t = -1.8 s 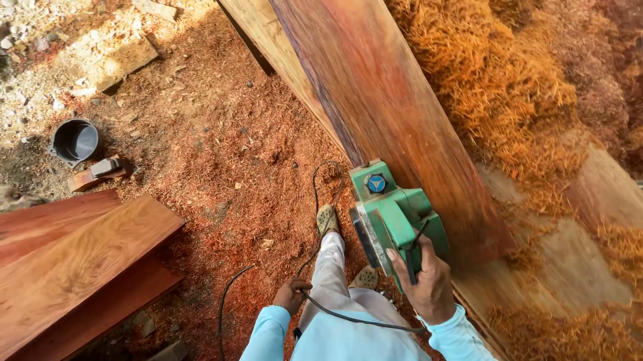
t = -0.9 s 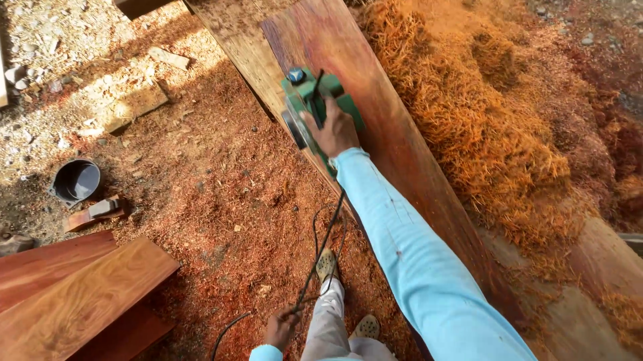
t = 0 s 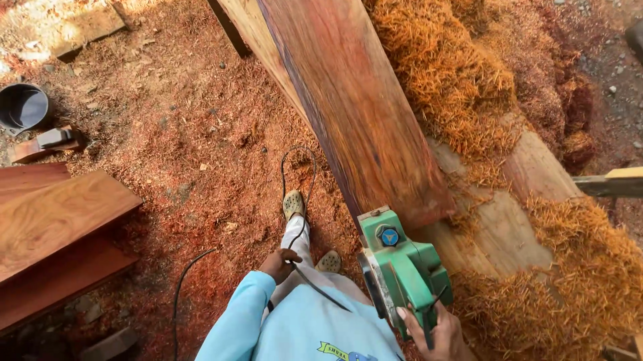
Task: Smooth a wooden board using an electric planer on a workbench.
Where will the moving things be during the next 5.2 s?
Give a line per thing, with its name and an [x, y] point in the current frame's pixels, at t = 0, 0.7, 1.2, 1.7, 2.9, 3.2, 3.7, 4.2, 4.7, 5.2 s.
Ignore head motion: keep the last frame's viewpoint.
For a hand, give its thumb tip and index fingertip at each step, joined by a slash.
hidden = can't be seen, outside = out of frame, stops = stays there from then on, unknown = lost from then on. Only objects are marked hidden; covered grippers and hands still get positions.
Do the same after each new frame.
green electric planer: [404, 273] [364, 201] [315, 102] [279, 27] outside outside outside outside [426, 237] [414, 250]
black power cord: [316, 289] [286, 255] [281, 229] [269, 204] [259, 133] [261, 126] [246, 121] [282, 191] [314, 258] [316, 266]
left hand: [295, 265]/[300, 260] [263, 245]/[276, 238] [248, 208]/[255, 202] [233, 187]/[240, 181] [224, 152]/[229, 148] [228, 154]/[231, 149] [215, 170]/[216, 170] [217, 166]/[214, 169] [300, 167]/[304, 160] [320, 180]/[327, 178]
right hand: [400, 310]/[413, 302] [359, 229]/[370, 223] [312, 125]/[320, 123] [274, 45]/[283, 46] outside outside outside [330, 16]/[350, 8] [424, 268]/[429, 264] [411, 283]/[422, 276]

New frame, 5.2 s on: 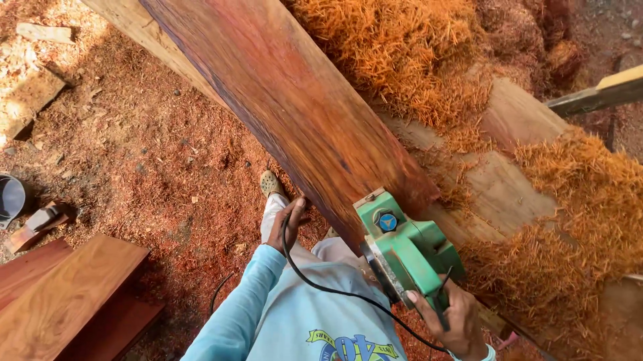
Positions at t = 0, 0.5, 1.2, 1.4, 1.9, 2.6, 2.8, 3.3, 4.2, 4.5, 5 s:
green electric planer: [409, 256] [381, 211] [314, 132] [291, 107] [222, 31] outside outside outside [261, 67] [390, 195] [430, 255]
black power cord: [321, 288] [304, 275] [273, 244] [248, 229] [199, 195] [156, 154] [148, 147] [211, 101] [211, 225] [285, 248] [347, 274]
left hand: [300, 201]/[307, 193] [291, 192]/[300, 185] [255, 165]/[270, 162] [239, 154]/[255, 152] [204, 135]/[222, 133] [159, 109]/[182, 111] [149, 107]/[174, 110] [143, 108]/[167, 110] [161, 143]/[178, 134] [248, 165]/[250, 132] [293, 190]/[305, 158]
right hand: [414, 293]/[423, 281] [385, 245]/[397, 231] [315, 159]/[330, 150] [294, 131]/[309, 125] [223, 52]/[239, 44] outside outside outside [271, 98]/[281, 88] [391, 232]/[401, 212] [440, 290]/[451, 285]

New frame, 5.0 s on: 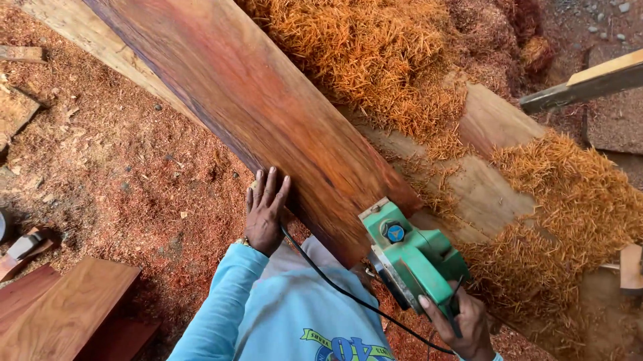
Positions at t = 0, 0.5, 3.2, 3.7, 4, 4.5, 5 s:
green electric planer: [415, 263] [394, 228] outside outside outside [195, 34] [404, 216]
black power cord: [337, 288] [325, 278] hidden hidden hidden [197, 189] [315, 266]
right hand: [426, 297]/[437, 291] [404, 257]/[410, 242] outside outside outside [205, 57]/[223, 45] [409, 245]/[423, 231]

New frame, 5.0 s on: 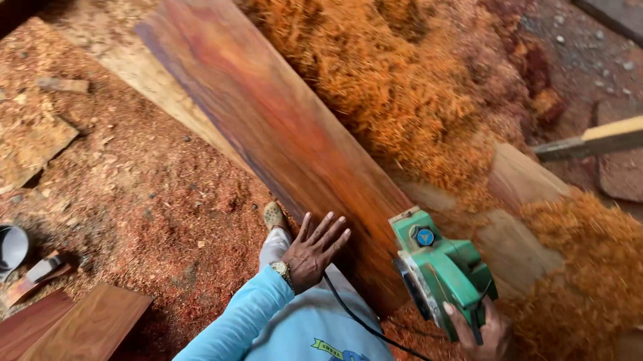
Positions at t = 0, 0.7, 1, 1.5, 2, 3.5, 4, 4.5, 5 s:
green electric planer: [444, 273] [459, 289] [442, 263] [402, 206] [345, 139] outside outside [205, 11] [373, 184]
black power cord: [357, 319] [383, 332] [367, 314] [331, 270] [291, 214] [210, 70] [207, 71] [214, 131] [299, 228]
left hand: [322, 256]/[348, 230] [339, 273]/[367, 245] [326, 259]/[352, 233] [288, 221]/[310, 193] [242, 178]/[254, 144] [196, 142]/[204, 108] [193, 143]/[203, 106] [194, 142]/[202, 109] [262, 185]/[274, 152]
right hand: [451, 303]/[463, 289] [472, 322]/[481, 313] [457, 295]/[466, 283] [412, 233]/[421, 223] [353, 160]/[362, 148] [195, 2]/outside outside [209, 23]/[224, 11] [384, 206]/[392, 193]

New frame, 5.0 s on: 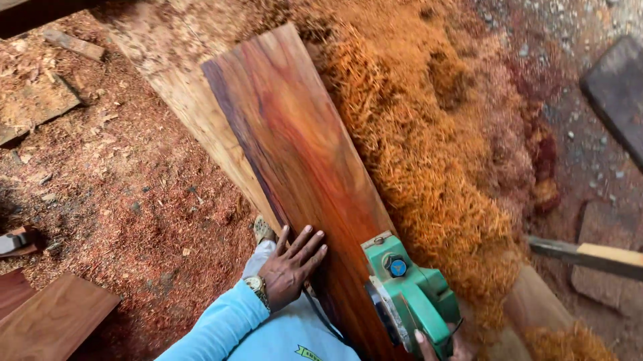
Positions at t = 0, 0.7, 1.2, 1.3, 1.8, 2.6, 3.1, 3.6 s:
green electric planer: [412, 299] [390, 233] [339, 130] [332, 119] [287, 47] [257, 160] outside outside
black power cord: [327, 323] [326, 315] [291, 238] [293, 226] [279, 158] hidden hidden outside
left hand: [302, 277]/[323, 246] [280, 249]/[300, 216] [245, 203]/[262, 170] [244, 203]/[261, 168] [235, 202]/[259, 169] [238, 218]/[242, 190] outside outside
right hand: [420, 330]/[429, 316] [395, 261]/[407, 250] [339, 148]/[355, 147] [332, 135]/[347, 133] [285, 55]/[304, 54] [265, 178]/[276, 168] outside outside

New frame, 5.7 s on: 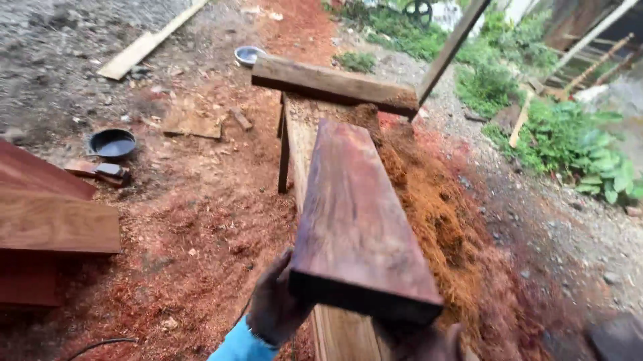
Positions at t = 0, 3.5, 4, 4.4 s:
reddish wooden board with dark edge: [354, 206] [328, 216] [349, 193] [349, 192]
left hand: [288, 259]/[313, 253] [287, 111]/[279, 112] [361, 149]/[361, 137] [344, 254]/[355, 230]

